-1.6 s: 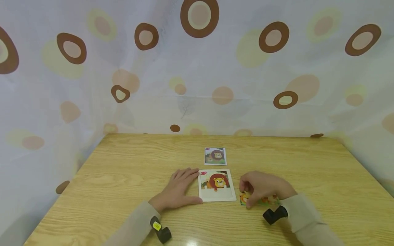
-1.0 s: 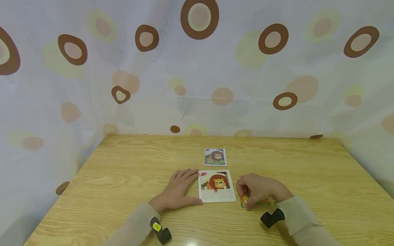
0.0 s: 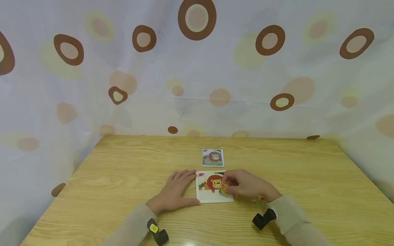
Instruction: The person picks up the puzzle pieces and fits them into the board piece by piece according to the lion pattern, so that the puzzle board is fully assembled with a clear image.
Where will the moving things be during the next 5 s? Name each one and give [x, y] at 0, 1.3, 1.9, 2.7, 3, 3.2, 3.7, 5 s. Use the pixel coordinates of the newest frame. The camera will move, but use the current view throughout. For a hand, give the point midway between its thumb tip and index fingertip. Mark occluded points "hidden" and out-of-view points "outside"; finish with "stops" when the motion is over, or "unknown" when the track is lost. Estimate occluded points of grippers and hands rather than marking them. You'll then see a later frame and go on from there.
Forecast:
puzzle piece with orange lion cub face: [225, 189] [204, 192] stops
right hand: [227, 186] [207, 187] [206, 187] [205, 189] stops

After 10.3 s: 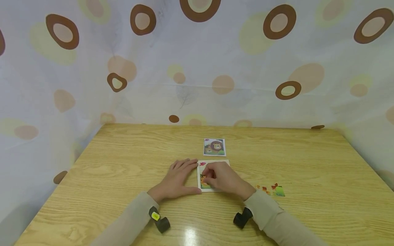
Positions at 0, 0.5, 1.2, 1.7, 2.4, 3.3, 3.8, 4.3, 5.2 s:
puzzle piece with orange lion body and grass: [263, 189] [263, 189] [263, 189] [263, 189] [262, 189] [247, 179] [228, 177] [217, 182] [215, 183]
right hand: [208, 178] [207, 178] [230, 168] [260, 181] [267, 188] [249, 176] [232, 173] [220, 178] [215, 179]

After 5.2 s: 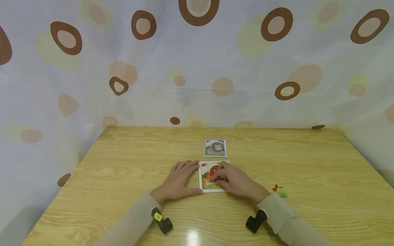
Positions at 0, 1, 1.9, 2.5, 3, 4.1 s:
green puzzle piece with red-brown mane tabs: [280, 191] [280, 191] [280, 191] [280, 191] [278, 188] [246, 176]
right hand: [217, 180] [216, 185] [240, 172] [275, 186] [276, 187] [245, 172]

